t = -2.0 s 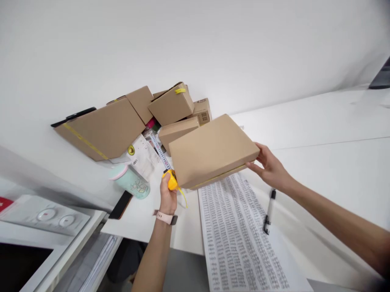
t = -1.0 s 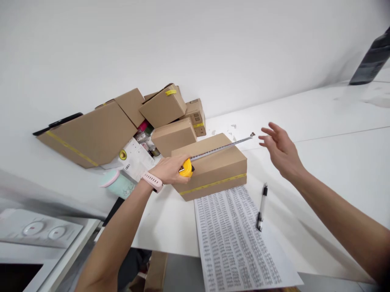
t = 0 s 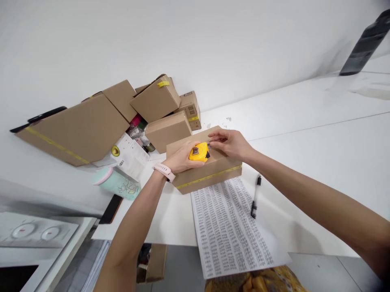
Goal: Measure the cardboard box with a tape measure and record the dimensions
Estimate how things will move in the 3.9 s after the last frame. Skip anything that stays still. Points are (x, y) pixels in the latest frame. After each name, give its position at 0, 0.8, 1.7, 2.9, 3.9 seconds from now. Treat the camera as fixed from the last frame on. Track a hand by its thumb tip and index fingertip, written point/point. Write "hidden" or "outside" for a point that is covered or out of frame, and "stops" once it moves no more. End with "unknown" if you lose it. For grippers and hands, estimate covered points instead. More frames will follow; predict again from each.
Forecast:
black and clear pen: (256, 196) (256, 196) (292, 208) (300, 211) (297, 208)
left hand: (205, 164)/(203, 146) (251, 254)/(243, 209) (267, 251)/(253, 212) (265, 248)/(253, 214) unknown
right hand: (208, 143)/(207, 138) (274, 188)/(265, 196) (259, 203)/(258, 202) (255, 206)/(263, 213) (254, 204)/(263, 212)

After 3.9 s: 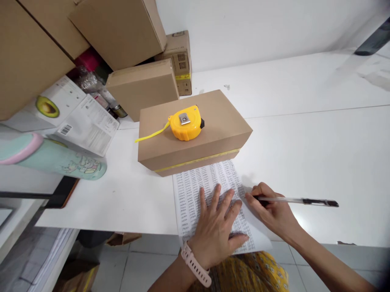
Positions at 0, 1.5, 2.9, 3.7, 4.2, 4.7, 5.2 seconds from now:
yellow tape measure: (186, 123) (186, 123) (186, 123) (186, 123) (186, 123) (194, 132) (212, 209)
black and clear pen: (291, 200) (292, 200) (294, 199) (314, 206) (248, 199) (248, 206) (248, 206)
right hand: (246, 193)/(254, 202) (248, 192)/(256, 201) (249, 192)/(258, 201) (256, 187)/(260, 192) (256, 189)/(242, 172) (264, 189)/(260, 172) (279, 186)/(242, 195)

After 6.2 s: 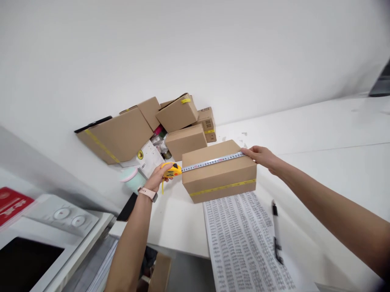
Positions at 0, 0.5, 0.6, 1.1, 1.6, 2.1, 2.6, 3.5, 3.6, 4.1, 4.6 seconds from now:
yellow tape measure: (172, 170) (172, 171) (172, 171) (172, 171) (174, 174) (217, 230) (234, 192) (228, 176) (237, 188) (247, 210) (245, 211)
left hand: (174, 163)/(175, 166) (173, 165)/(174, 168) (173, 165)/(175, 168) (173, 164)/(175, 168) (181, 172)/(175, 165) (221, 230)/(223, 217) (220, 174)/(240, 185) (217, 160)/(232, 167) (224, 168)/(238, 178) (234, 190)/(243, 191) (232, 188)/(243, 193)
right hand: (240, 149)/(249, 156) (238, 151)/(247, 157) (238, 151)/(247, 157) (238, 150)/(247, 157) (239, 150)/(248, 157) (231, 151)/(241, 155) (211, 137)/(214, 144) (211, 142)/(214, 152) stops

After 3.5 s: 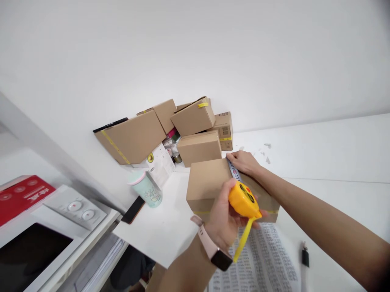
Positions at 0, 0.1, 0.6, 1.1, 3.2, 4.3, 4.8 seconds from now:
yellow tape measure: (245, 200) (255, 220) (268, 257) (266, 256) (273, 231) (298, 240) (280, 276)
left hand: (232, 180)/(251, 192) (241, 194)/(258, 207) (253, 230)/(265, 228) (250, 226)/(264, 230) (259, 194)/(272, 211) (276, 204)/(289, 216) outside/(270, 231)
right hand: (226, 154)/(229, 164) (226, 156)/(229, 164) (230, 154)/(232, 165) (229, 154)/(231, 164) (242, 150)/(232, 142) (238, 140)/(236, 151) (257, 135)/(259, 136)

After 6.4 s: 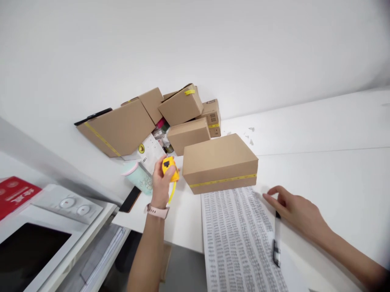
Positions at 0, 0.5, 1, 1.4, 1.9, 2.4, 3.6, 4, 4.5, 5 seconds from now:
yellow tape measure: (170, 169) (210, 153) (221, 144) (222, 139) stops
black and clear pen: (277, 238) (282, 231) (297, 198) (293, 192) (290, 175) (285, 179) stops
left hand: (177, 166)/(170, 156) (214, 156)/(211, 144) (225, 147)/(222, 136) (236, 152)/(235, 138) (260, 206)/(272, 214) stops
right hand: (264, 195)/(269, 196) (279, 213)/(274, 216) (300, 208)/(303, 217) (284, 201)/(290, 212) (283, 204)/(288, 212) (282, 207)/(292, 218) (283, 207)/(292, 218) stops

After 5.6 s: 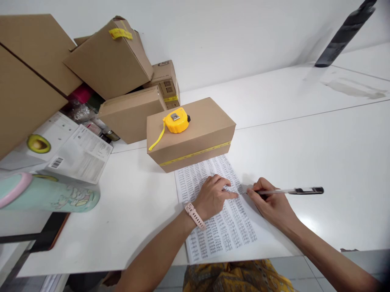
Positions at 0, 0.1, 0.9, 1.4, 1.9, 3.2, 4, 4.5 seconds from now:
black and clear pen: (285, 191) (285, 191) (295, 192) (283, 186) (280, 187) (281, 199) (256, 194) (256, 194)
left hand: (225, 189)/(237, 197) (225, 189)/(237, 197) (224, 189)/(237, 197) (232, 200)/(249, 198) (233, 200)/(250, 198) (230, 198)/(247, 199) (182, 131)/(159, 107) (185, 128)/(172, 118)
right hand: (247, 188)/(256, 196) (247, 188)/(256, 196) (251, 185)/(256, 190) (249, 187)/(257, 195) (247, 188)/(255, 195) (260, 181)/(253, 177) (263, 180)/(246, 172) (263, 173)/(254, 162)

